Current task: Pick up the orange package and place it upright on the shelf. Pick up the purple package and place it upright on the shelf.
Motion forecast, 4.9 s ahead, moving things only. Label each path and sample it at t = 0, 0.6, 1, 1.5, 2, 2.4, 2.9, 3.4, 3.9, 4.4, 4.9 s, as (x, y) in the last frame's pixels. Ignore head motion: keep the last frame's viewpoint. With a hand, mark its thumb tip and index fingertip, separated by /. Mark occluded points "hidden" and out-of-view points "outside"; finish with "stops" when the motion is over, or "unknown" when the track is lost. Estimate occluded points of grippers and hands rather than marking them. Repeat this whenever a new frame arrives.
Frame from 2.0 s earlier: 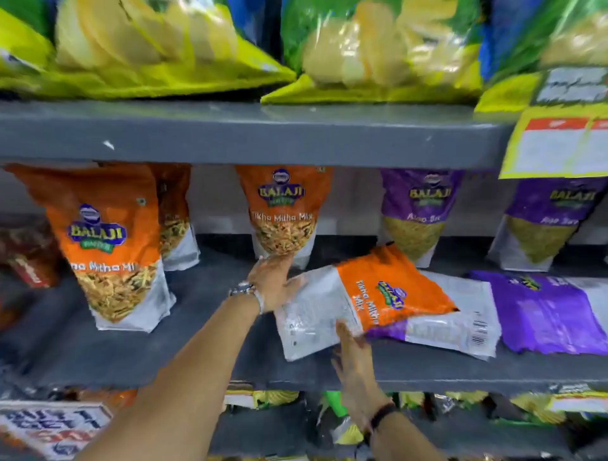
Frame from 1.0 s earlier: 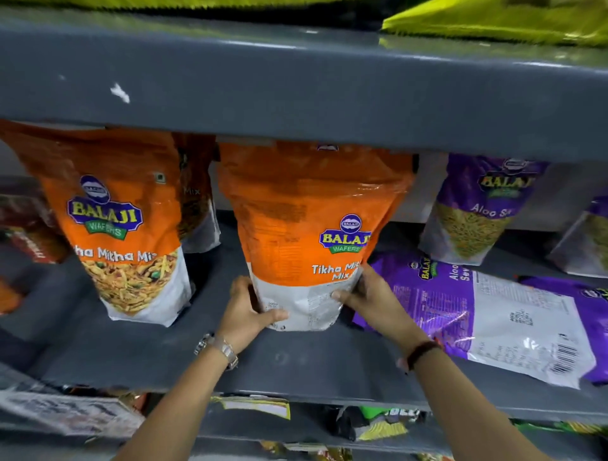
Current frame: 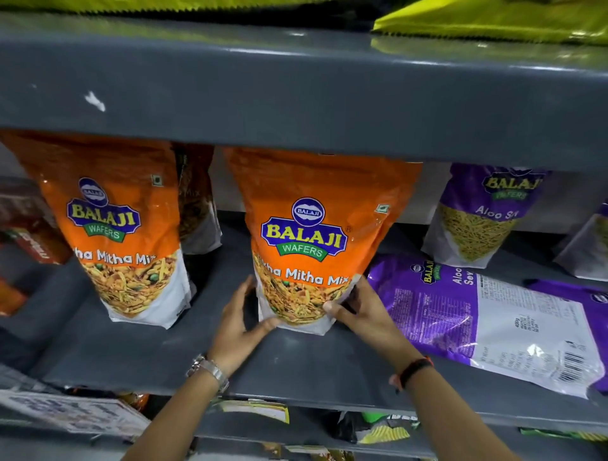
purple Balaji Aloo Sev pouch: (480, 321) (461, 320) (463, 316) (494, 258) (509, 277) (486, 258) (477, 265) (471, 262) stops
purple Balaji Aloo Sev pouch: (589, 309) (589, 309) (589, 309) (589, 309) (589, 309) (589, 309) (589, 309) (559, 329) (575, 275) (571, 270) outside
left hand: (286, 322)/(256, 272) (384, 338)/(349, 334) (448, 332)/(448, 324) (521, 323)/(467, 269) (544, 359)/(472, 305) (480, 339)/(434, 292) (513, 352)/(460, 334) outside outside outside outside
right hand: (322, 303)/(331, 270) (481, 274)/(475, 261) (528, 304)/(530, 309) (519, 332)/(512, 294) (569, 282)/(517, 265) (523, 328)/(551, 282) outside outside outside outside outside

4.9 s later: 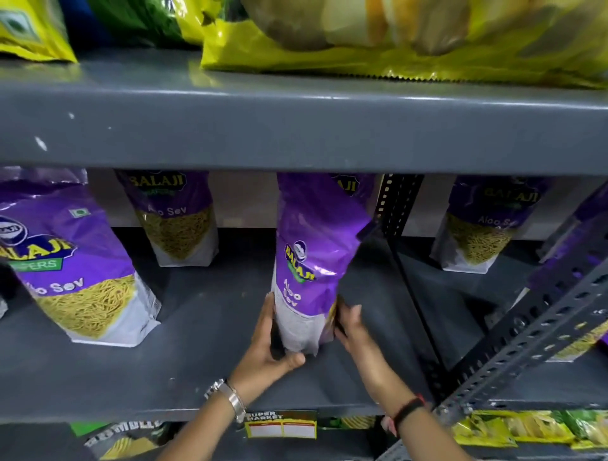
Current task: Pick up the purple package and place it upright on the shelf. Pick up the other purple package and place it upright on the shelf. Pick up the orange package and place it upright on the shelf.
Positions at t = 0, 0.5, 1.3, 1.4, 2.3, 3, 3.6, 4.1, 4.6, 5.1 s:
purple Balaji Aloo Sev pouch: (59, 259) (59, 259) (59, 259) (59, 259) (59, 259) (89, 253) (137, 272) (122, 273) (112, 281) (112, 281)
purple Balaji Aloo Sev pouch: (312, 264) (302, 268) (328, 271) (332, 273) (345, 278) stops
left hand: (309, 358)/(273, 290) (304, 333)/(282, 285) (306, 362)/(281, 324) (307, 365)/(282, 324) (277, 361)/(258, 309) (71, 343)/(89, 306) (105, 369)/(116, 321) (98, 369)/(102, 315) outside outside
right hand: (346, 305)/(316, 302) (364, 300)/(335, 282) (337, 362)/(351, 316) (338, 372)/(355, 319) (356, 364)/(385, 339) (122, 343)/(155, 310) (154, 369)/(186, 328) (145, 365)/(194, 325) outside/(8, 301) outside

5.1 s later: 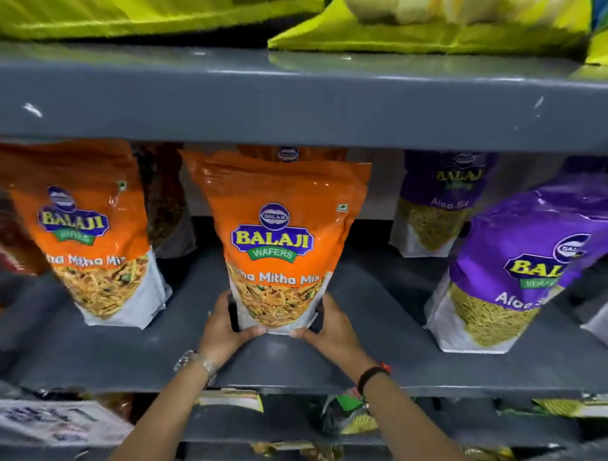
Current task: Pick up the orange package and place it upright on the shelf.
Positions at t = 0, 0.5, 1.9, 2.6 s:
orange Balaji Tikha Mitha Mix pouch: (275, 242) (291, 255) (311, 259) (311, 259)
orange Balaji Tikha Mitha Mix pouch: (84, 233) (84, 233) (93, 236) (91, 248)
left hand: (272, 328)/(241, 289) (276, 346)/(248, 310) (102, 326)/(87, 289) (99, 342)/(84, 301)
right hand: (289, 328)/(308, 306) (303, 350)/(321, 310) (113, 330)/(149, 283) (113, 349)/(146, 306)

